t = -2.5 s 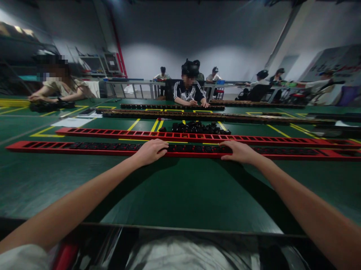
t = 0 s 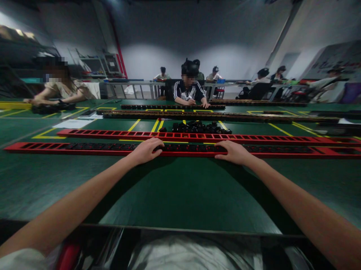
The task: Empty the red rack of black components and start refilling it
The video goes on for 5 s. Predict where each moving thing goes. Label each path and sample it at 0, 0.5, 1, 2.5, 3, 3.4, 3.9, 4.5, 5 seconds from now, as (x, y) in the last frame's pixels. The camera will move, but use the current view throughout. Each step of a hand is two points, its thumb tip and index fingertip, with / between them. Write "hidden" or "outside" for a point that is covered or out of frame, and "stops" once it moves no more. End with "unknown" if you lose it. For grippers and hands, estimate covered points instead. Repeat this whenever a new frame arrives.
left hand: (161, 150)/(164, 148) (162, 152)/(167, 145) (162, 149)/(164, 151) (161, 149)/(165, 146) (161, 149)/(162, 145) (161, 148)/(160, 151) (161, 150)/(163, 152) (164, 154)/(169, 144) (166, 157)/(173, 146)

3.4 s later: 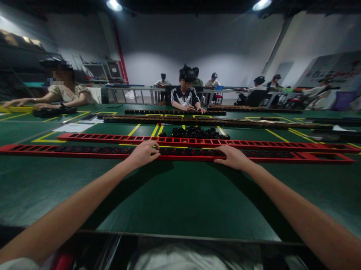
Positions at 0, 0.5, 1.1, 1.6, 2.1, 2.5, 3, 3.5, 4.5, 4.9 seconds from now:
left hand: (160, 153)/(159, 156) (160, 155)/(162, 157) (164, 159)/(168, 149) (165, 162)/(173, 151) (165, 160)/(174, 152) (166, 158)/(173, 152) (165, 156)/(169, 156) (166, 160)/(171, 160) (168, 161)/(165, 162) (168, 160)/(164, 162)

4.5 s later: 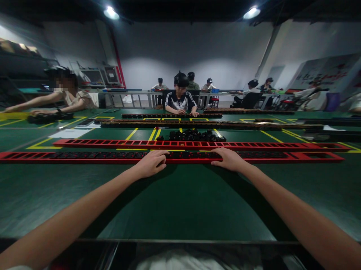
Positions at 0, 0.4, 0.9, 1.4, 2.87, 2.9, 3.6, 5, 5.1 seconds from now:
left hand: (166, 165)/(163, 166) (165, 163)/(161, 165) (163, 159)/(162, 160) (160, 159)/(163, 152) (165, 165)/(173, 153) (165, 165)/(173, 153) (165, 164)/(172, 156) (162, 158)/(165, 157) (162, 158)/(165, 158)
right hand: (211, 162)/(210, 152) (212, 163)/(210, 152) (231, 163)/(225, 153) (217, 163)/(214, 152) stops

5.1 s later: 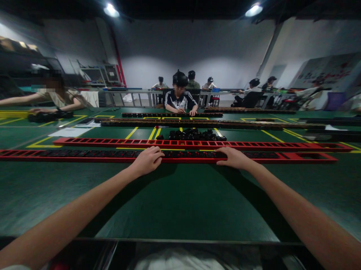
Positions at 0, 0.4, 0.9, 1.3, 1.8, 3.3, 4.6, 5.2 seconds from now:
right hand: (217, 163)/(214, 151) (217, 163)/(215, 152) (217, 163)/(214, 152) (217, 163)/(214, 152) (216, 163)/(214, 152) (228, 162)/(225, 152) (226, 162)/(223, 151) (217, 161)/(216, 151)

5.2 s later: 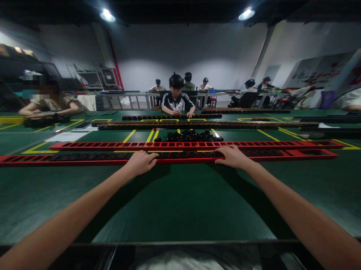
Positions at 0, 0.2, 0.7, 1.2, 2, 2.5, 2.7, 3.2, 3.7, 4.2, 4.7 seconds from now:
long red rack filled with black components: (171, 157) (171, 157) (174, 154) (174, 154) (176, 154) (175, 155) (176, 155) (175, 155) (181, 154) stops
right hand: (214, 161)/(214, 152) (216, 161)/(214, 152) (225, 158)/(223, 149) (225, 158)/(223, 149) (224, 159)/(223, 149) (223, 159)/(221, 149) (211, 159)/(210, 149) (209, 159)/(207, 150) (222, 158)/(220, 149) (221, 158)/(218, 150) (227, 158)/(224, 148)

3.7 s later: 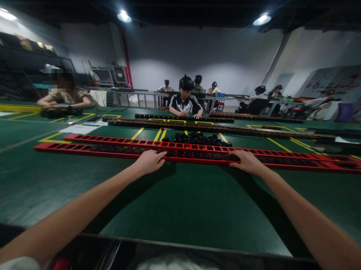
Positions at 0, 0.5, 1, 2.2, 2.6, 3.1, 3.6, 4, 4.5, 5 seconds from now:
long red rack filled with black components: (188, 156) (189, 156) (188, 157) (178, 158) (176, 158) (172, 157) (165, 157) (173, 160) (176, 159) (176, 158)
left hand: (164, 160)/(166, 152) (165, 162)/(167, 152) (165, 160)/(166, 153) (166, 162)/(168, 152) (166, 162)/(167, 153) (191, 165)/(185, 158) (190, 164)/(185, 157) (216, 162)/(210, 159) (223, 171)/(220, 158) (226, 171)/(219, 157)
right hand: (230, 164)/(228, 155) (229, 164)/(227, 155) (236, 165)/(233, 154) (220, 167)/(218, 152) (234, 168)/(231, 160) (234, 169)/(232, 157) (232, 168)/(231, 159) (232, 168)/(230, 159) (233, 169)/(223, 160) (232, 168)/(224, 160)

